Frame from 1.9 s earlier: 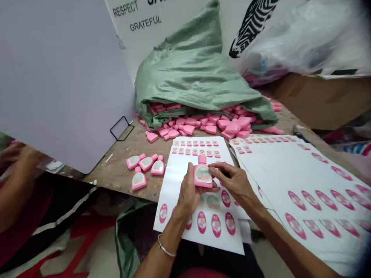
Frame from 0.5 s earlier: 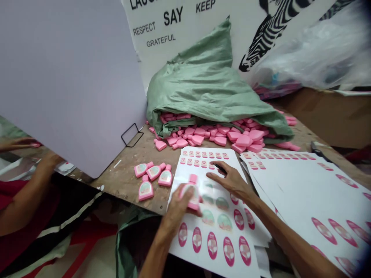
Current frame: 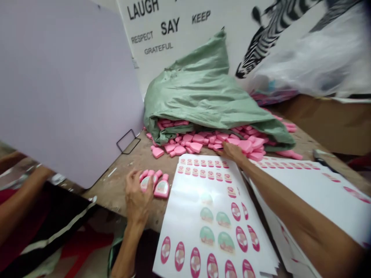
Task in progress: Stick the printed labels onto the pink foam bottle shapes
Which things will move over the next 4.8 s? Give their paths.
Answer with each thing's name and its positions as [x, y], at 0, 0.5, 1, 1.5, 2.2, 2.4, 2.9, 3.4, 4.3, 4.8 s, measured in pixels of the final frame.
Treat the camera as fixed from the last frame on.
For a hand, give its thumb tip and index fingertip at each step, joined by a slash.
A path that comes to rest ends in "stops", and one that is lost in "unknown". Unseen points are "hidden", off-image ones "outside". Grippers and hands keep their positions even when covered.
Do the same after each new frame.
pink foam bottle: [147, 182] [151, 185] [144, 209] hidden hidden hidden hidden hidden hidden hidden
pink foam bottle: [138, 179] [138, 179] [127, 204] hidden hidden hidden hidden hidden hidden hidden
pink foam bottle: [151, 181] [151, 181] [137, 209] hidden hidden hidden hidden hidden hidden hidden
pink foam bottle: [162, 188] [162, 188] [148, 225] hidden hidden hidden hidden hidden hidden hidden
pink foam bottle: [142, 204] [142, 204] [128, 237] hidden hidden hidden hidden hidden hidden hidden
pink foam bottle: hidden hidden [155, 199] [159, 237] [217, 205] [220, 197] [199, 201] [199, 200] [196, 201] [200, 204]
black tweezers: [200, 189] [179, 196] [158, 202] [176, 233] [250, 197] [247, 192] [219, 195] [218, 197] [231, 190] [222, 202]
green printed label: [146, 182] [151, 184] [144, 207] hidden hidden hidden hidden hidden hidden hidden
green printed label: [206, 199] [206, 199] [206, 199] [206, 199] hidden hidden hidden hidden [214, 190] [201, 203]
left hand: [153, 177]/[146, 172] [127, 172]/[135, 171] [121, 192]/[137, 194] [103, 247]/[123, 245] [223, 198]/[222, 201] [225, 191]/[223, 195] [205, 194]/[204, 195] [204, 195]/[205, 195] [190, 190]/[201, 195] [187, 189]/[205, 195]

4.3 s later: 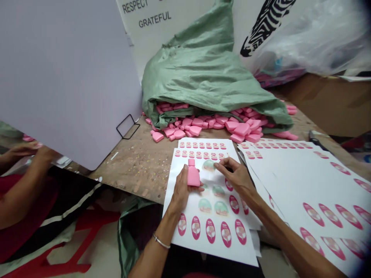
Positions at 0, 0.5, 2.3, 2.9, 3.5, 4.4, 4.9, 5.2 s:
pink foam bottle: [193, 175] [197, 177] hidden [157, 166] stops
pink foam bottle: hidden hidden hidden [195, 182] [213, 193] stops
black tweezers: [225, 165] [216, 175] [199, 128] [231, 180] [234, 190] [233, 189] [233, 189] [238, 186]
green printed label: [209, 166] [198, 177] hidden [156, 165] stops
right hand: [214, 165]/[217, 168] [205, 174]/[202, 172] [192, 132]/[198, 127] [224, 179]/[222, 178] [230, 188]/[231, 190] [229, 188]/[230, 190] [227, 190]/[230, 190] [231, 188]/[232, 186]

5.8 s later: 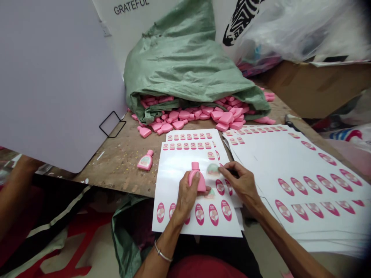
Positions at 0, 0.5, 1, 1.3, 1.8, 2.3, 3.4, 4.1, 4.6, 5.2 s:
pink foam bottle: [197, 179] [196, 182] [196, 181] [196, 181] [193, 183] [146, 182] [124, 170] stops
black tweezers: [230, 169] [217, 178] [215, 180] [216, 180] [220, 167] [183, 142] [202, 172] [202, 174] [209, 175] [202, 181]
green printed label: [213, 169] [198, 181] [197, 181] [197, 182] [193, 183] [148, 181] [123, 170] stops
green printed label: [193, 179] [193, 179] [193, 179] [193, 179] [193, 179] [193, 179] hidden hidden [191, 178] [183, 185]
left hand: [199, 172]/[202, 173] [184, 170]/[203, 175] [184, 169]/[202, 173] [187, 169]/[203, 172] [201, 183]/[201, 178] [147, 174]/[154, 177] [181, 179]/[183, 178] [186, 177]/[187, 176] unknown
right hand: [218, 169]/[222, 171] [205, 178]/[203, 172] [205, 179]/[202, 174] [204, 179]/[202, 174] [212, 172]/[213, 161] [176, 148]/[177, 141] [200, 169]/[201, 170] [197, 176]/[201, 174] [199, 173]/[199, 164] [190, 180]/[188, 178]

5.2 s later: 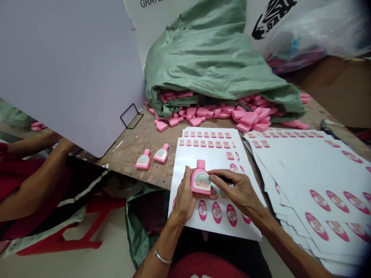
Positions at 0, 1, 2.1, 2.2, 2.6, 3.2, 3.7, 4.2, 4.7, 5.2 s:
pink foam bottle: [201, 179] [164, 179] [159, 170] stops
pink foam bottle: hidden hidden [191, 182] [199, 188] [202, 192] stops
black tweezers: [223, 178] [198, 146] [226, 178] [224, 183] [224, 187] [223, 187] [224, 187] [225, 184] [222, 185] [221, 184]
green printed label: [202, 181] [164, 179] [159, 169] stops
left hand: [189, 167]/[207, 169] [163, 170]/[169, 175] [197, 176]/[196, 175] [205, 182]/[204, 182] [206, 185]/[207, 185] [205, 186]/[205, 185] stops
right hand: [211, 177]/[208, 174] [188, 150]/[190, 144] [221, 176]/[222, 175] [223, 183]/[223, 182] [222, 187]/[223, 189] [221, 186]/[222, 189] [221, 186]/[222, 187] [218, 184]/[221, 185] stops

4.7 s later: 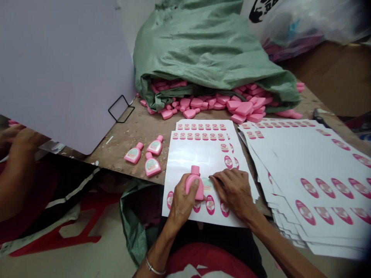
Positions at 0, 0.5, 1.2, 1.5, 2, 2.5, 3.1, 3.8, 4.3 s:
pink foam bottle: [195, 185] [195, 186] [194, 184] [193, 184] [190, 182] [191, 184] [190, 183] [190, 182] [150, 169]
black tweezers: [216, 178] [215, 177] [218, 180] [217, 179] [226, 174] [210, 182] [209, 181] [216, 165] [201, 126]
green printed label: [207, 184] [207, 184] [206, 185] [206, 184] [206, 177] [193, 185] [191, 184] [192, 183] [155, 171]
left hand: [197, 179]/[199, 178] [197, 179]/[199, 178] [197, 177]/[199, 176] [197, 177]/[199, 176] [180, 171]/[195, 176] [177, 170]/[197, 174] [178, 170]/[196, 174] [202, 189]/[198, 177] [154, 163]/[156, 165]
right hand: [213, 178]/[214, 180] [211, 176]/[212, 178] [212, 179]/[216, 178] [213, 180]/[217, 177] [217, 174]/[216, 169] [206, 183]/[199, 179] [205, 183]/[199, 178] [204, 174]/[206, 155] [193, 129]/[193, 126]

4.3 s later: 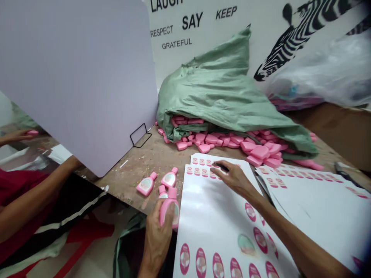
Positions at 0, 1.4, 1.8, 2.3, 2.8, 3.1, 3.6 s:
pink foam bottle: [170, 210] [168, 184] stops
pink foam bottle: hidden [245, 255] [244, 252] [241, 239] stops
black tweezers: [221, 167] [264, 238] [266, 245] [264, 238] [264, 236] [265, 238] [265, 239]
green printed label: [174, 214] [167, 183] stops
left hand: [174, 203]/[174, 205] [257, 253]/[246, 240] [252, 247]/[245, 239] [250, 234]/[244, 232] stops
right hand: [213, 168]/[212, 164] [263, 240]/[260, 237] [263, 243]/[262, 245] [263, 237]/[263, 239] [262, 236]/[262, 239] [260, 236]/[261, 238] [262, 237]/[265, 237]

